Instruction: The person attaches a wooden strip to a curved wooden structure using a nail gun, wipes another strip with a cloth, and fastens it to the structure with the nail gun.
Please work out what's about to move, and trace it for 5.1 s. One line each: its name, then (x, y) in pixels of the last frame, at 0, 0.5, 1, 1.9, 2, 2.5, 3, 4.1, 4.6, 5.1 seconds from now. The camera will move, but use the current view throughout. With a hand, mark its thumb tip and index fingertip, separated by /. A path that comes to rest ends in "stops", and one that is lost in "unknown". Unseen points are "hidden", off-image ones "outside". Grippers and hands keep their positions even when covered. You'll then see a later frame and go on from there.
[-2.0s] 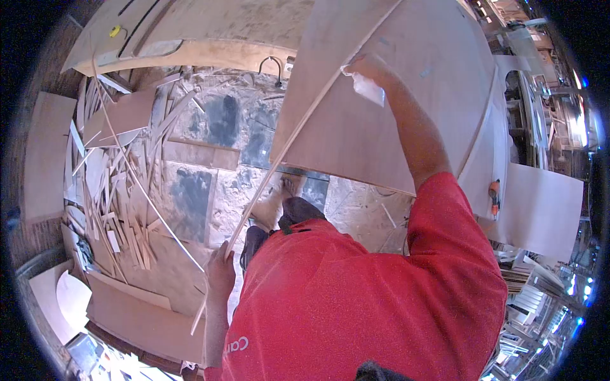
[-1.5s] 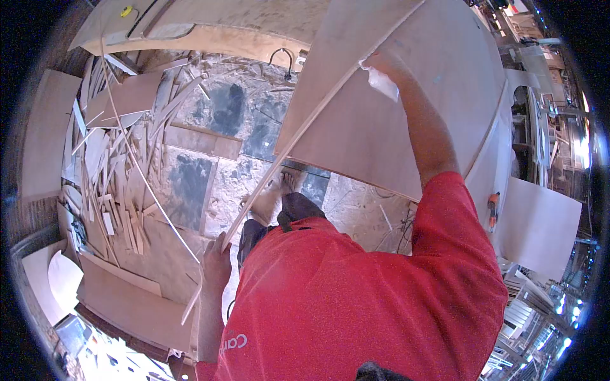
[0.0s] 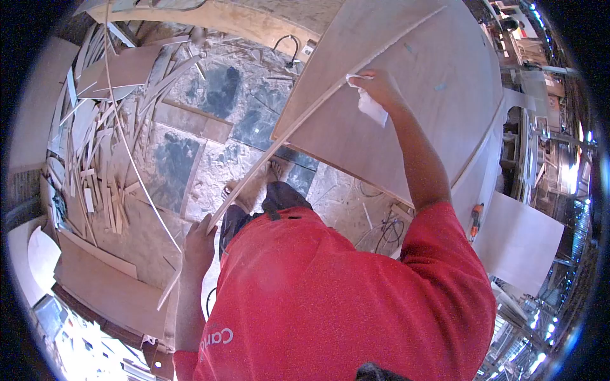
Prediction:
long thin wooden strip: (319, 102) (319, 100) (315, 102) (316, 102) (317, 100) (346, 74) (328, 89) (312, 103) (316, 99) (319, 97)
white cloth: (370, 105) (379, 92) (355, 117) (364, 106) (366, 103) (382, 128) (375, 131) (354, 113) (366, 101) (376, 84)
left hand: (213, 227)/(208, 215) (212, 227)/(208, 214) (213, 221)/(209, 208) (215, 220)/(210, 208) (214, 219)/(209, 207) (254, 172)/(255, 157) (226, 212)/(217, 189) (218, 216)/(214, 205) stops
right hand: (351, 80)/(355, 81) (359, 71)/(365, 71) (333, 94)/(338, 95) (342, 83)/(348, 81) (350, 79)/(355, 78) (378, 99)/(378, 104) (370, 101)/(367, 104) (329, 94)/(334, 89) (344, 79)/(349, 77) (358, 59)/(362, 63)

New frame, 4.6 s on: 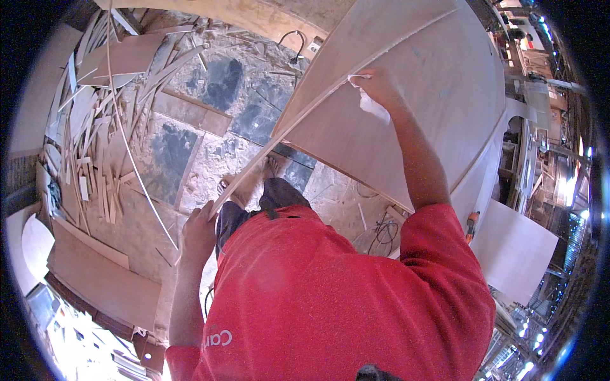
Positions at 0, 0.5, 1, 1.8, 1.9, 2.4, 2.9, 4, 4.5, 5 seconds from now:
long thin wooden strip: (320, 98) (324, 96) (327, 94) (313, 105) (310, 107) (305, 111) (307, 110) (287, 127) (272, 141) (267, 149)
white cloth: (372, 104) (383, 88) (386, 87) (344, 132) (338, 137) (332, 139) (343, 127) (284, 145) (317, 177) (286, 184)
left hand: (213, 214)/(210, 202) (213, 212)/(210, 200) (213, 214)/(212, 201) (211, 217)/(208, 204) (209, 217)/(208, 204) (209, 217)/(207, 205) (211, 217)/(208, 204) (211, 218)/(208, 204) (192, 241)/(192, 224) (197, 238)/(196, 222)
right hand: (351, 80)/(356, 78) (366, 61)/(370, 64) (371, 59)/(374, 63) (326, 104)/(329, 107) (321, 108)/(324, 111) (316, 112)/(325, 111) (323, 102)/(331, 100) (273, 148)/(283, 140) (298, 148)/(306, 144) (262, 163)/(272, 155)

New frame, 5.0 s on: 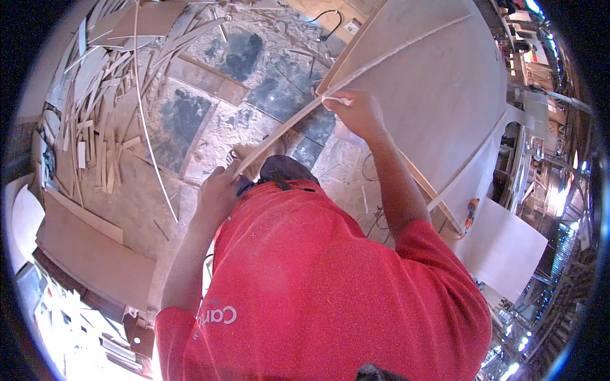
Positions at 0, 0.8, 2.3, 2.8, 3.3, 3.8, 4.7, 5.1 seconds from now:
long thin wooden strip: (327, 93) (340, 87) (336, 88) (327, 94) (323, 97) (320, 98) (356, 90) (352, 91)
white cloth: (344, 126) (369, 111) (361, 116) (354, 125) (335, 118) (340, 136) (362, 149) (352, 151)
left hand: (237, 179)/(237, 162) (249, 167)/(249, 150) (261, 159)/(261, 143) (253, 166)/(247, 150) (249, 172)/(244, 159) (243, 174)/(240, 161) (305, 145)/(302, 131) (307, 140)/(305, 131)
right hand: (326, 102)/(331, 100) (352, 84)/(358, 81) (344, 91)/(349, 90) (335, 102)/(340, 102) (322, 107)/(332, 103) (321, 111)/(330, 104) (347, 129)/(348, 124) (334, 135)/(336, 135)

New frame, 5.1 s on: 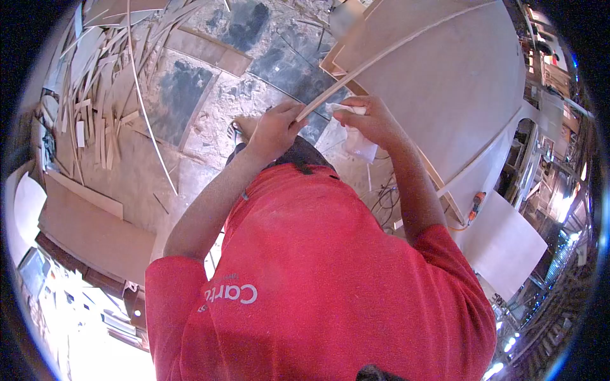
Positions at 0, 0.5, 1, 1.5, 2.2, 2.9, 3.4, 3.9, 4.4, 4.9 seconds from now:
long thin wooden strip: (360, 69) (354, 71) (348, 75) (351, 73) (355, 73) (373, 63) (387, 56) (425, 35) (411, 40) (441, 32)
white cloth: (356, 136) (343, 139) (331, 124) (327, 127) (338, 114) (365, 87) (379, 68) (388, 76) (375, 16) outside
left hand: (305, 121)/(304, 110) (302, 119)/(303, 106) (298, 121)/(302, 107) (299, 122)/(304, 107) (297, 122)/(304, 108) (295, 125)/(305, 108) (299, 124)/(302, 108) (298, 123)/(298, 111) (300, 116)/(291, 119) (305, 126)/(296, 136)
right hand: (336, 117)/(339, 117) (314, 118)/(318, 117) (305, 127)/(314, 116) (305, 130)/(311, 122) (322, 115)/(327, 106) (360, 86)/(362, 77) (388, 66)/(387, 58) (435, 56)/(429, 56) (457, 13)/(452, 8) (442, 59)/(431, 50)

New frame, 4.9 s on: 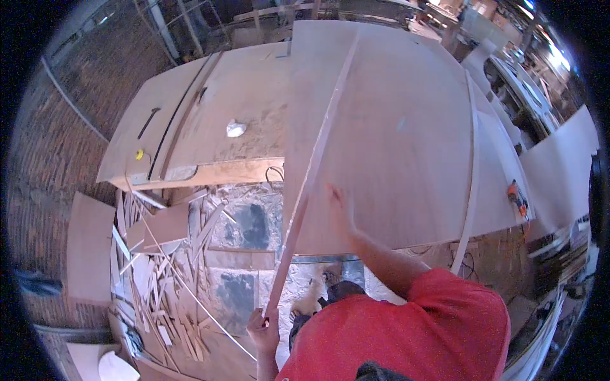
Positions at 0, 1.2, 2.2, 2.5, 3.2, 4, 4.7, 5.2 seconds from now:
long thin wooden strip: (313, 171) (466, 283) (551, 274) (560, 261) (573, 204) (563, 156) (542, 123) (531, 124)
left hand: (274, 310)/(273, 317) (324, 356)/(317, 348) (512, 289)/(509, 289) (545, 255)/(544, 258) (574, 200)/(575, 205) (570, 161)/(571, 161) (542, 128)/(542, 131) (535, 146)/(533, 150)
right hand: (330, 189)/(324, 188) (449, 342)/(443, 345) (528, 334)/(526, 335) (542, 320)/(540, 321) (564, 266)/(563, 268) (562, 207)/(561, 208) (550, 162)/(548, 162) (536, 113)/(532, 110)

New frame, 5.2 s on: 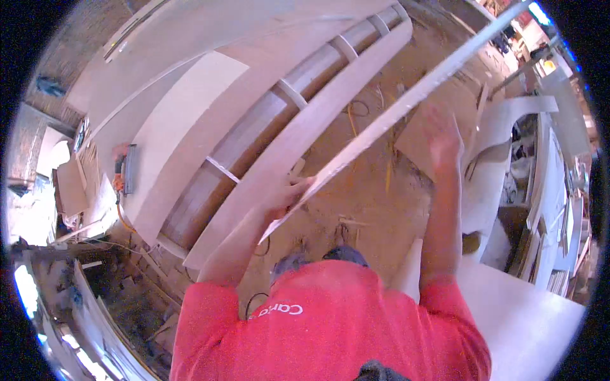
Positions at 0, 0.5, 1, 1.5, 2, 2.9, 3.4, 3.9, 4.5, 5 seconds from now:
long thin wooden strip: (381, 124) (377, 120) (295, 170) (187, 147) (223, 157) (208, 183) (208, 178) (206, 178) (217, 165) (270, 111)
left hand: (310, 177)/(314, 188) (296, 199)/(297, 212) (227, 223)/(224, 233) (215, 216)/(226, 213) (192, 188)/(204, 180) (194, 194)/(208, 184) (191, 199)/(199, 189) (191, 197)/(195, 187) (189, 198)/(197, 188) (179, 193)/(192, 181)
right hand: (453, 117)/(441, 104) (414, 95)/(402, 81) (377, 106)/(373, 98) (271, 88)/(269, 82) (289, 93)/(287, 91) (229, 200)/(211, 160) (242, 148)/(228, 119) (244, 152)/(228, 130) (268, 143)/(271, 134) (344, 144)/(352, 136)

